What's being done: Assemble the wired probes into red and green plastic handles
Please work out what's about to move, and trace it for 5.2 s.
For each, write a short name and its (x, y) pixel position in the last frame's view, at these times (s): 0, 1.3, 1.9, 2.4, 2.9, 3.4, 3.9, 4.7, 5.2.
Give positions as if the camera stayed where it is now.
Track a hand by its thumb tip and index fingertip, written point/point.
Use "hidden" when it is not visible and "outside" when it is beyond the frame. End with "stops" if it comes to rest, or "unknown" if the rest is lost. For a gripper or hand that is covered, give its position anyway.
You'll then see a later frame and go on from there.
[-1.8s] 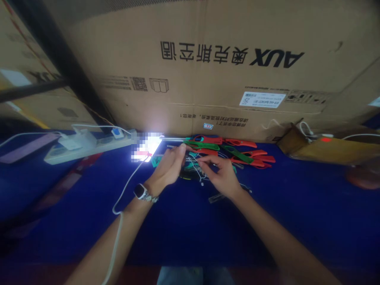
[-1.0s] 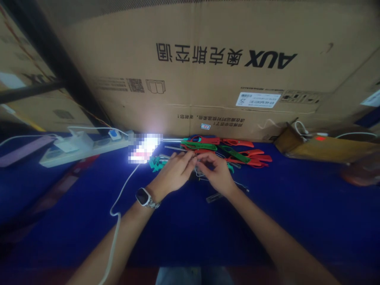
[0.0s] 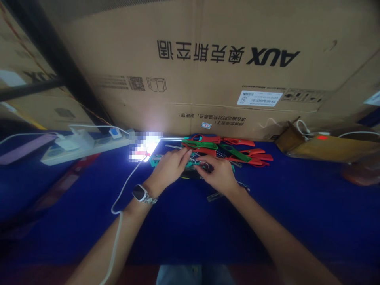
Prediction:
metal probe with white wires: (186, 158) (187, 159) (178, 154) (171, 147) (166, 142) (164, 143) (161, 141) (176, 148) (179, 154)
green plastic handle half: (202, 145) (202, 145) (202, 145) (199, 143) (189, 164) stops
black and yellow screwdriver: (187, 177) (187, 177) (187, 177) (187, 177) (187, 177) (187, 174) (201, 161) (195, 157) (192, 154)
left hand: (191, 152)/(189, 161) (195, 162)/(198, 158) (190, 153)/(191, 156) (184, 143)/(185, 148) (179, 138)/(181, 141) (179, 138)/(180, 141) (175, 137)/(176, 139) (193, 143)/(194, 149) (188, 152)/(187, 160)
right hand: (197, 165)/(194, 161) (200, 162)/(195, 162) (211, 148)/(206, 146) (202, 148)/(203, 147) (201, 166)/(202, 167) (200, 180)/(199, 174) (210, 168)/(212, 167) (186, 168)/(186, 160) (197, 162)/(197, 156)

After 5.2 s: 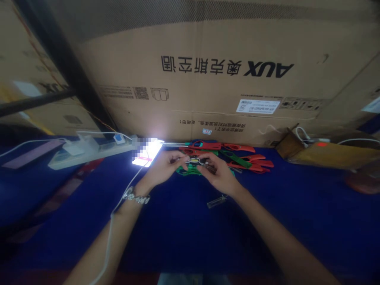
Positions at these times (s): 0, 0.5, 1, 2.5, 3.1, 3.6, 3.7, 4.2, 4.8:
metal probe with white wires: (180, 159) (179, 164) (177, 165) (180, 164) (180, 168) (180, 168) (179, 168) (180, 170) (176, 169)
left hand: (189, 158)/(188, 165) (186, 169)/(189, 164) (179, 165)/(186, 167) (189, 168)/(191, 165) (188, 176)/(188, 168) (188, 177)/(188, 169) (188, 177)/(188, 169) (188, 177)/(188, 170) (182, 175)/(185, 167)
right hand: (197, 168)/(198, 162) (202, 170)/(197, 163) (203, 171)/(199, 167) (201, 165)/(199, 164) (198, 167)/(195, 167) (198, 171)/(194, 170) (197, 168)/(192, 168) (203, 181)/(201, 178) (200, 183)/(198, 181)

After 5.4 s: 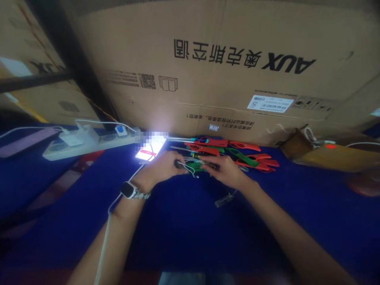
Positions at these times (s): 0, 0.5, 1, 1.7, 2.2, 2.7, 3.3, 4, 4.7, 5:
left hand: (187, 172)/(185, 168) (192, 169)/(192, 161) (195, 166)/(198, 163) (193, 164)/(197, 164) (192, 165)/(195, 164) (192, 166)/(195, 165) (192, 168)/(193, 167) (199, 163)/(197, 163) (184, 164)/(189, 163) (185, 164)/(189, 165)
right hand: (203, 167)/(199, 161) (202, 160)/(201, 165) (204, 161)/(201, 161) (202, 165)/(199, 162) (201, 167)/(197, 166) (202, 168)/(197, 165) (203, 166)/(195, 164) (211, 163)/(200, 161) (200, 167)/(194, 166) (199, 167)/(193, 167)

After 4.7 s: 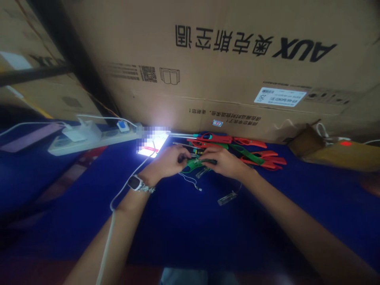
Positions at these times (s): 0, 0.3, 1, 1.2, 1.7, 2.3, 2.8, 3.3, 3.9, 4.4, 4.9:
metal probe with white wires: (182, 158) (183, 160) (187, 154) (189, 154) (184, 159) (178, 154) (179, 158) (181, 154) (194, 159) stops
green plastic handle half: (198, 162) (197, 164) (206, 157) (209, 158) (214, 153) (211, 159) (211, 163) (209, 158) (216, 160) stops
left hand: (185, 161)/(191, 159) (187, 161)/(191, 162) (196, 153)/(201, 153) (198, 153)/(201, 152) (190, 165)/(187, 157) (188, 158)/(182, 156) (188, 162)/(187, 161) (189, 159)/(191, 149) (211, 170)/(210, 169) (208, 164)/(206, 164) (206, 163)/(205, 167)
right hand: (202, 163)/(196, 162) (201, 164)/(195, 164) (209, 157)/(206, 149) (211, 157)/(208, 159) (224, 154)/(218, 153) (220, 161)/(216, 162) (219, 162)/(215, 165) (218, 155)/(217, 161) (219, 155)/(215, 160) (216, 158)/(213, 162) (215, 159)/(214, 163)

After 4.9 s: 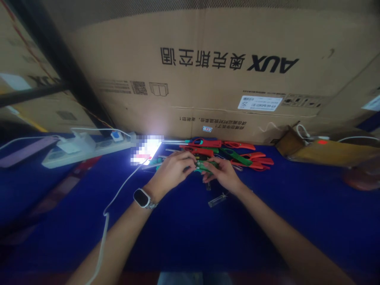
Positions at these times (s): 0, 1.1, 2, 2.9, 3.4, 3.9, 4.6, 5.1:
metal probe with white wires: (185, 165) (181, 168) (182, 164) (181, 154) (173, 146) (167, 140) (158, 134) (155, 140)
left hand: (196, 167)/(195, 171) (195, 174)/(197, 168) (195, 165)/(196, 169) (199, 156)/(195, 166) (187, 144)/(179, 158) (179, 140)/(177, 148) (179, 134)/(177, 142) (176, 135)/(173, 142)
right hand: (202, 162)/(203, 166) (197, 171)/(202, 169) (200, 163)/(198, 166) (211, 155)/(208, 158) (210, 155)/(206, 158) (206, 158)/(203, 161) stops

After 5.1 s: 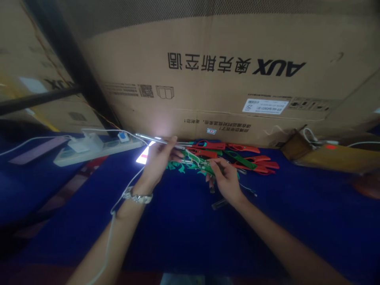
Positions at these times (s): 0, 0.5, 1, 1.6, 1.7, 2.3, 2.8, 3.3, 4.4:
metal probe with white wires: (161, 142) (174, 153) (185, 163) (183, 164) (184, 164) (183, 163) (179, 164) (184, 167) (189, 159)
right hand: (210, 160)/(207, 163) (217, 157)/(215, 162) (213, 161)/(211, 165) (212, 162)/(210, 167) (212, 163)/(209, 167) (213, 162)/(208, 164) (211, 165)/(206, 167) (200, 175)/(202, 178) (208, 164)/(207, 171)

